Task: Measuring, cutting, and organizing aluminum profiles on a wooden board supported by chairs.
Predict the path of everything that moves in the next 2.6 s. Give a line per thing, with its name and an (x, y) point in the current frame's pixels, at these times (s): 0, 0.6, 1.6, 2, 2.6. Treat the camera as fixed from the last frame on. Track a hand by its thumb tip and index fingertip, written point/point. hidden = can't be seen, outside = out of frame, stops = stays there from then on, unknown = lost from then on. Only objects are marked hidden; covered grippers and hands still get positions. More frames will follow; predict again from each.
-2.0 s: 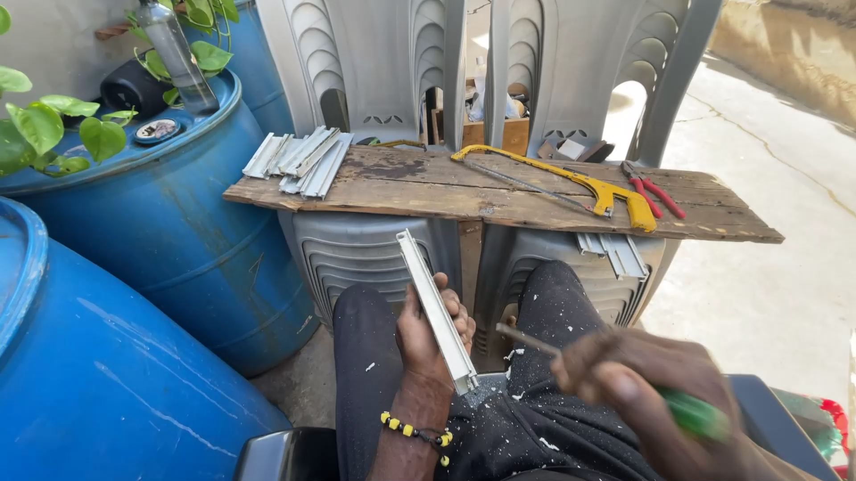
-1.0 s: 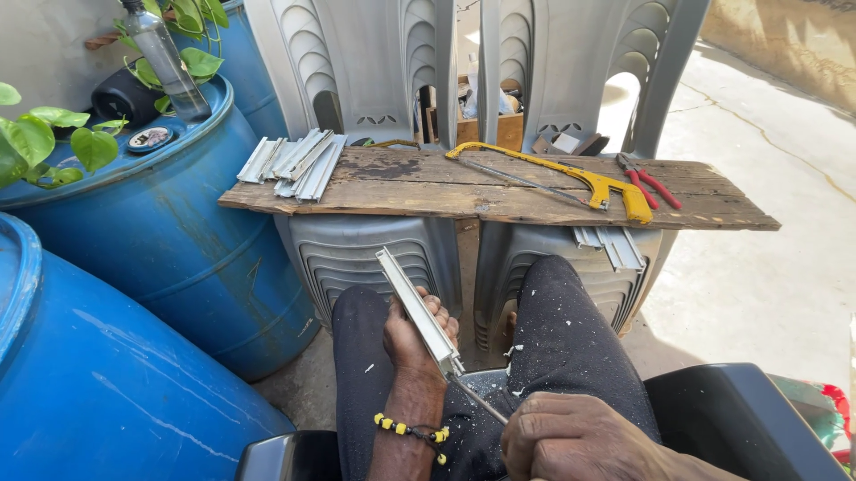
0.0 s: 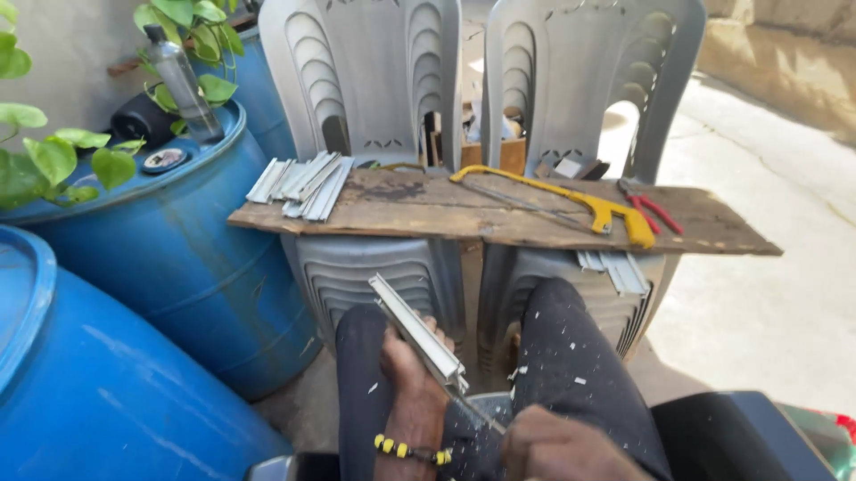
white aluminum profile: (417, 331) (408, 334) (422, 336) (405, 334) (441, 329)
green-handled screwdriver: (515, 438) (533, 457) (549, 416) (512, 440) (519, 444)
left hand: (394, 324)/(413, 314) (392, 313)/(409, 307) (395, 343)/(418, 323) (364, 337)/(387, 323) (393, 321)/(421, 309)
right hand: outside outside (540, 397)/(500, 426) outside (495, 446)/(491, 470)

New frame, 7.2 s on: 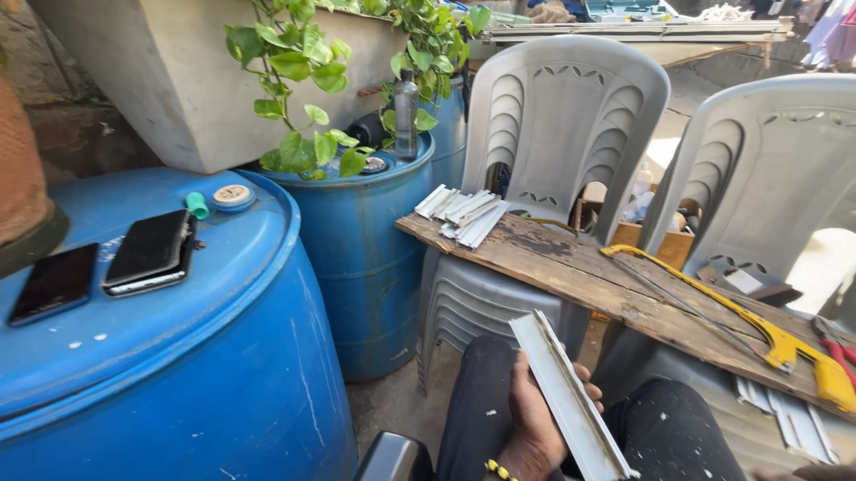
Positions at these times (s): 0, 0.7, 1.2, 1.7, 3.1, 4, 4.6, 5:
white aluminum profile: (572, 398) (556, 381) (534, 374) (536, 386) (536, 382) (520, 376) (551, 387) (582, 409)
green-handled screwdriver: hidden outside outside (634, 476) outside outside (638, 455) (659, 470)
left hand: (518, 349)/(561, 346) (504, 340)/(556, 325) (480, 343)/(526, 346) (475, 347)/(529, 351) (476, 342)/(534, 344) (462, 340)/(520, 333) (497, 345)/(563, 343) (536, 349)/(580, 348)
right hand: (795, 449)/(799, 468) outside outside/(659, 480) outside/(616, 466) outside outside outside/(633, 424) outside

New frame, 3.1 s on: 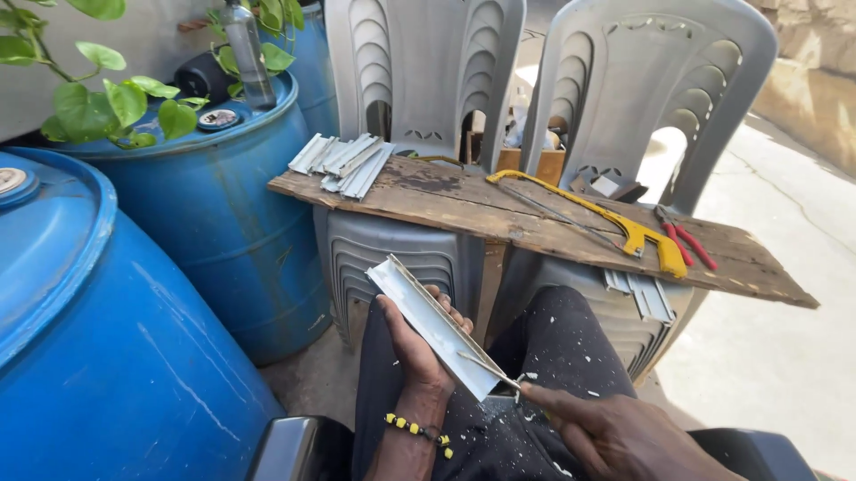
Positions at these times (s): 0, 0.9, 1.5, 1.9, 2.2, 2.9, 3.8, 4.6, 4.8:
white aluminum profile: (436, 327) (421, 325) (449, 329) (480, 342) (495, 355) (537, 362) (538, 364) (530, 389) (533, 388)
green-handled screwdriver: (532, 395) (561, 403) (531, 370) (550, 378) (554, 365) (567, 338) (608, 294) (583, 314) (586, 314)
left hand: (370, 302)/(429, 291) (357, 303)/(415, 283) (389, 301)/(456, 284) (429, 296)/(473, 285) (476, 299)/(499, 284) (517, 310)/(542, 316) (558, 336)/(550, 322) (547, 340)/(543, 325) (543, 369)/(545, 313)
right hand: (558, 399)/(540, 419) (589, 428)/(549, 397) (543, 395)/(525, 344) (522, 416)/(537, 404) (526, 399)/(543, 392) (537, 366)/(553, 365) (595, 319)/(585, 297) (568, 337)/(561, 321) (570, 338)/(563, 323)

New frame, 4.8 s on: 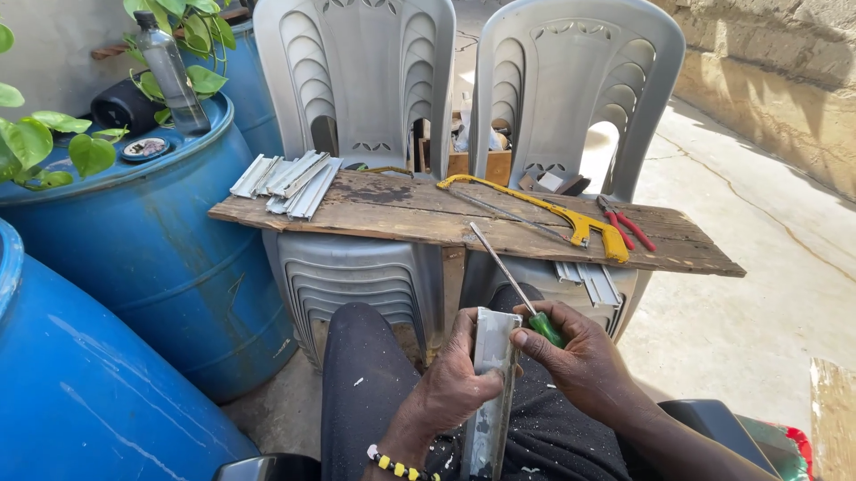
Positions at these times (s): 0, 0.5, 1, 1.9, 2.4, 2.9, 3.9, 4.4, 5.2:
white aluminum profile: (490, 393) (473, 379) (451, 366) (424, 379) (410, 368) (415, 378) (412, 377) (406, 367) (414, 383)
green-handled screwdriver: (534, 313) (540, 318) (511, 391) (463, 390) (429, 362) (438, 376) (448, 386) (429, 366) (425, 368)
left hand: (497, 373)/(496, 316) (423, 318)/(438, 298) (372, 313)/(406, 302) (344, 317)/(394, 314) (336, 322)/(384, 318) (331, 321)/(379, 315) (329, 324)/(377, 315) (334, 319)/(386, 312) (333, 323)/(406, 303)
right hand: (520, 339)/(514, 323) (539, 325)/(521, 301) (526, 403)/(499, 388) (473, 409)/(450, 383) (442, 386)/(429, 367) (449, 396)/(434, 374) (459, 409)/(438, 381) (444, 398)/(426, 368) (443, 412)/(422, 365)

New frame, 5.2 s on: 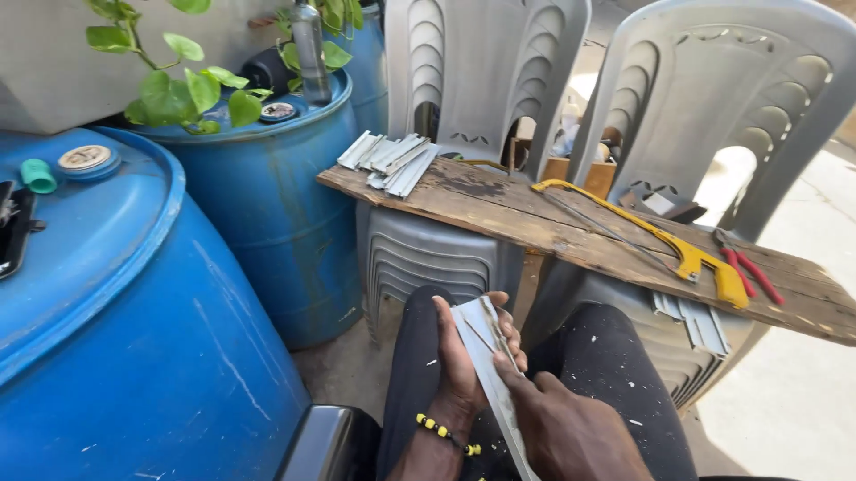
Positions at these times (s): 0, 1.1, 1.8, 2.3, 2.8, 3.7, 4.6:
white aluminum profile: (495, 378) (497, 381) (496, 378) (500, 388) (510, 392) (507, 384) (497, 383)
green-handled screwdriver: (506, 366) (515, 383) (510, 369) (519, 388) (528, 374) (522, 372) (515, 381)
left hand: (426, 302)/(499, 298) (429, 303)/(496, 299) (432, 304)/(499, 300) (433, 305)/(503, 301) (447, 310)/(514, 312) (442, 303)/(510, 305) (434, 304)/(504, 304)
right hand: (518, 415)/(502, 363) (528, 427)/(513, 382) (521, 414)/(509, 370) (528, 432)/(515, 378) (536, 426)/(523, 367) (532, 423)/(519, 371) (528, 434)/(515, 374)

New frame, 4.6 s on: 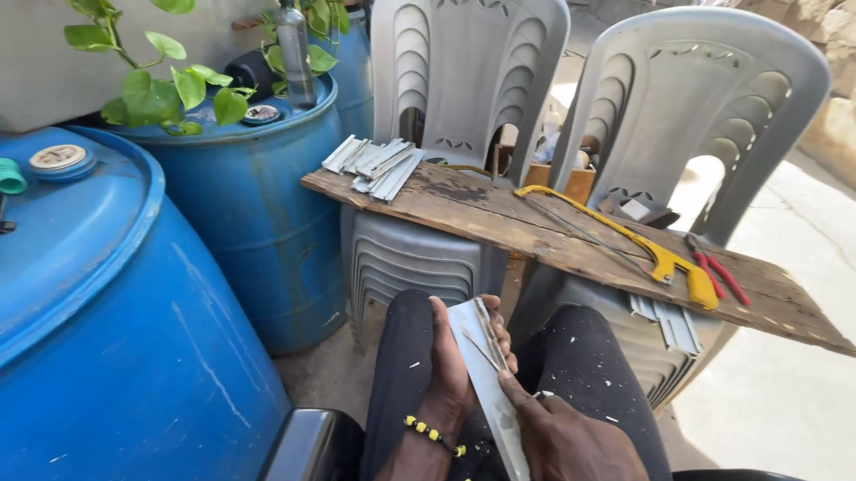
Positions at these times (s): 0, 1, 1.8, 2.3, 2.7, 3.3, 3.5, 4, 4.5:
white aluminum profile: (491, 381) (506, 389) (508, 372) (492, 381) (531, 364) (535, 346) (522, 309) (470, 231) (424, 187)
green-handled screwdriver: (508, 379) (564, 408) (564, 397) (565, 402) (599, 388) (587, 377) (574, 335) (502, 247) (440, 197)
left hand: (427, 304)/(497, 303) (428, 303)/(490, 303) (471, 319)/(468, 283) (424, 306)/(450, 285) (474, 301)/(510, 293) (544, 355)/(544, 343) (527, 314)/(515, 300) (415, 203)/(407, 199) (378, 180)/(375, 172)
right hand: (522, 432)/(508, 372) (528, 435)/(543, 422) (526, 436)/(548, 421) (531, 432)/(543, 410) (575, 397)/(571, 392) (565, 381)/(565, 386) (548, 336)/(551, 346) (483, 252)/(486, 254) (426, 197)/(432, 206)

